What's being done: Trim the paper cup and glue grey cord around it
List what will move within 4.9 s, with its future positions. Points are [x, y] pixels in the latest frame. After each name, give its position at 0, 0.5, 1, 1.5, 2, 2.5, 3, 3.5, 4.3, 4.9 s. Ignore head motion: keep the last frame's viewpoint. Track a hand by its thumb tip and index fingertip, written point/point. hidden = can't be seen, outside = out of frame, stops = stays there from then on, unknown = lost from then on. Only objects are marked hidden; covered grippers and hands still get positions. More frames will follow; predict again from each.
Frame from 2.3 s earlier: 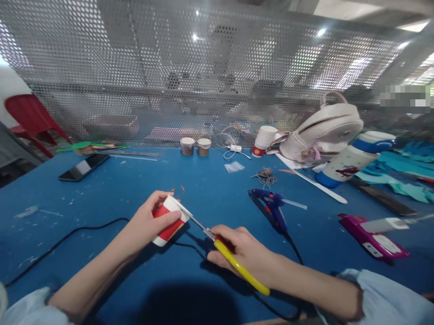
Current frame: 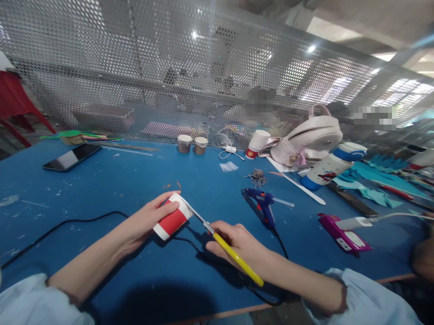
left hand: [182, 200]/[181, 192] [184, 201]/[181, 193] [186, 205]/[181, 193] [185, 206]/[179, 192] [184, 210]/[181, 192] [184, 204]/[183, 201] [184, 208]/[183, 202] [184, 213]/[179, 198] [186, 210]/[184, 201] [184, 212]/[182, 201]

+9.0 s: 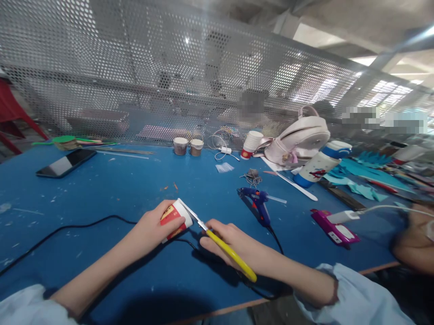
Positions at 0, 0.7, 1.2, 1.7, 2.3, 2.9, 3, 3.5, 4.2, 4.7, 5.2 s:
red and white paper cup: [175, 220] [175, 221] [175, 220] [175, 218] [175, 220] [175, 220] [175, 218] [175, 219] [175, 218] [168, 203] [177, 211]
yellow-handled scissors: [215, 238] [216, 240] [216, 238] [216, 237] [216, 236] [216, 237] [216, 237] [217, 238] [216, 239] [220, 234] [209, 211]
white paper cup rim ring: hidden hidden hidden hidden hidden hidden hidden hidden hidden [186, 196] [173, 191]
left hand: [184, 215]/[179, 208] [182, 209]/[181, 205] [182, 211]/[177, 205] [182, 213]/[175, 202] [181, 210]/[180, 206] [181, 211]/[179, 204] [180, 210]/[177, 201] [183, 214]/[179, 203] [182, 215]/[178, 202] [177, 207]/[167, 184] [184, 219]/[173, 196]
right hand: [199, 242]/[210, 244] [200, 244]/[209, 244] [200, 242]/[213, 246] [200, 241]/[211, 243] [200, 240]/[208, 239] [201, 242]/[209, 240] [201, 243]/[208, 240] [202, 243]/[207, 242] [200, 243]/[213, 245] [205, 237]/[207, 233] [197, 214]/[198, 203]

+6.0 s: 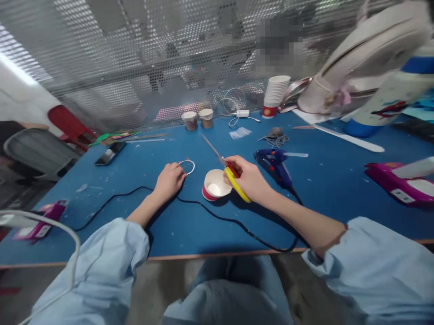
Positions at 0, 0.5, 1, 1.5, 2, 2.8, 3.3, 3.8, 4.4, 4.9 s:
red and white paper cup: [216, 185] [216, 183] [213, 184] [210, 185] [187, 180] [187, 188] [189, 189] stops
yellow-handled scissors: [229, 172] [229, 169] [226, 170] [228, 167] [226, 179] [227, 193] [227, 194] stops
white paper cup rim ring: [186, 167] [78, 182] [80, 195] stops
left hand: [186, 175]/[185, 179] [95, 176]/[93, 172] [139, 165]/[146, 162] [214, 191]/[211, 168] [195, 176]/[184, 153] [193, 184]/[190, 162] [194, 185]/[193, 164] [197, 185]/[189, 163] [199, 188]/[191, 165] [199, 189]/[192, 165]
right hand: [223, 178]/[221, 165] [222, 175]/[221, 163] [221, 176]/[219, 163] [217, 172]/[221, 163] [219, 188]/[218, 174] [219, 200]/[219, 187] [218, 203]/[222, 192] [221, 200]/[220, 185] [221, 203]/[223, 192] [220, 205]/[225, 195]

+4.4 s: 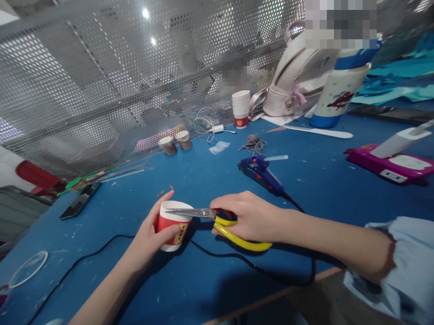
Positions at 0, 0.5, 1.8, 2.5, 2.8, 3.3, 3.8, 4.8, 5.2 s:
right hand: [212, 233]/[213, 218] [211, 237]/[215, 221] [216, 223]/[213, 208] [213, 225]/[212, 206] [212, 231]/[210, 210] [212, 232]/[211, 213] stops

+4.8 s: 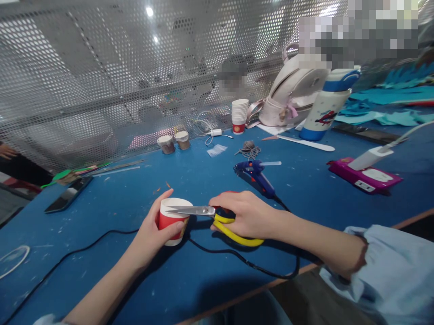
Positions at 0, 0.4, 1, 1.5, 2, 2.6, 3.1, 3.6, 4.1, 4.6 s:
red and white paper cup: [174, 221] [173, 221] [175, 219] [172, 219] [172, 220] [188, 215] [180, 219] [171, 220] stops
yellow-handled scissors: [218, 216] [219, 216] [216, 204] [215, 211] [216, 214] [209, 201] [214, 198] [217, 214] stops
left hand: [185, 217]/[173, 191] [185, 218]/[174, 191] [188, 218]/[171, 190] [178, 210]/[173, 192] [181, 214]/[173, 191] [201, 226]/[184, 194] [190, 217]/[178, 193] [184, 211]/[171, 194] stops
right hand: [210, 229]/[209, 211] [210, 230]/[210, 213] [202, 214]/[205, 202] [208, 222]/[207, 205] [208, 226]/[209, 211] [197, 216]/[200, 198] [205, 210]/[205, 195] [215, 220]/[207, 209] [214, 220]/[209, 210] [212, 223]/[208, 209]

